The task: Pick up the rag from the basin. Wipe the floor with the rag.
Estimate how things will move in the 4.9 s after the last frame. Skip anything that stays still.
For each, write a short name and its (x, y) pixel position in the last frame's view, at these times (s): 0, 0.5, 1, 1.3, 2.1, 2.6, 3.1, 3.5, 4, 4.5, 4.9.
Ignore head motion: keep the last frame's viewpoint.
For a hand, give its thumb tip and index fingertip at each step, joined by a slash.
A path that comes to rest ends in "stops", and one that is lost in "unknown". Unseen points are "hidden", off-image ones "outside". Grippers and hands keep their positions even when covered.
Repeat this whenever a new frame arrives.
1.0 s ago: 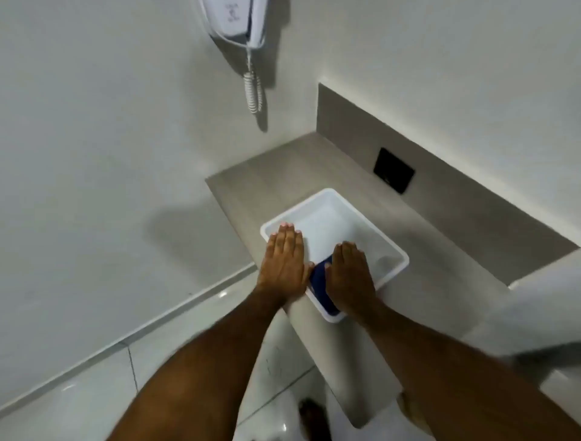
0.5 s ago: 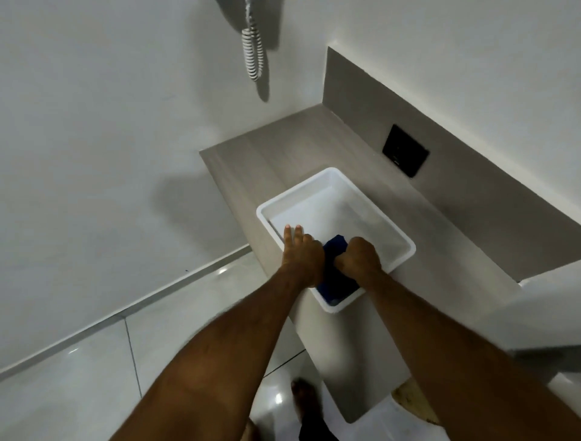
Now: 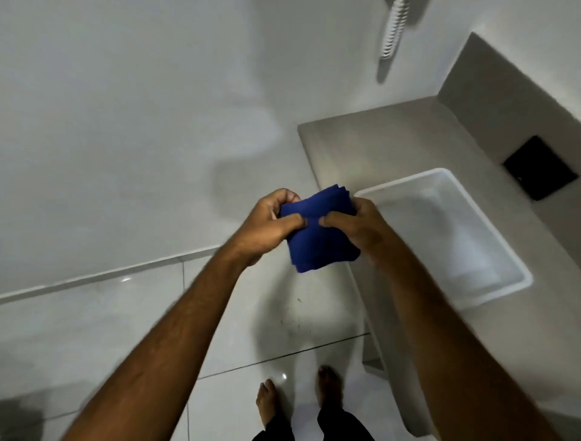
blue rag: (320, 229) (296, 303) (302, 331) (291, 297) (287, 308) (309, 304) (291, 324) (283, 333) (277, 319) (291, 305) (291, 308)
left hand: (303, 221)/(302, 212) (252, 312)/(239, 297) (268, 323)/(259, 312) (266, 323)/(258, 311) (266, 323)/(259, 312) (266, 324)/(258, 312) (266, 324)/(258, 312) (264, 324)/(258, 312) (261, 326)/(253, 314) stops
right hand: (322, 219)/(319, 207) (300, 303)/(307, 287) (302, 327)/(312, 319) (282, 293)/(293, 287) (285, 315)/(279, 304) (302, 310)/(308, 298) (283, 327)/(291, 314) (276, 341)/(272, 326) (275, 329)/(269, 318) (288, 314)/(284, 302) (287, 317)/(284, 304)

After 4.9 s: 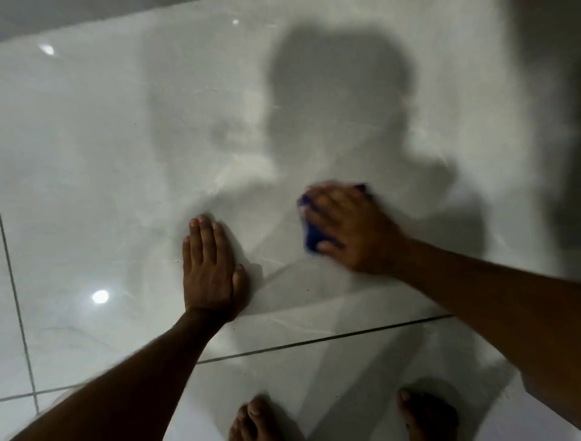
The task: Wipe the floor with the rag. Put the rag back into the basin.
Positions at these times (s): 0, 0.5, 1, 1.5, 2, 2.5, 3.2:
blue rag: (333, 217) (392, 257) (306, 171) (310, 302) (340, 355) hidden hidden
left hand: (239, 264)/(214, 226) (243, 261)/(217, 224) (244, 261)/(219, 224) (240, 269)/(212, 227) (193, 401)/(130, 325) unknown
right hand: (318, 241)/(310, 203) (378, 275)/(384, 234) (281, 182)/(300, 147) (309, 320)/(314, 270) (337, 392)/(355, 344) unknown

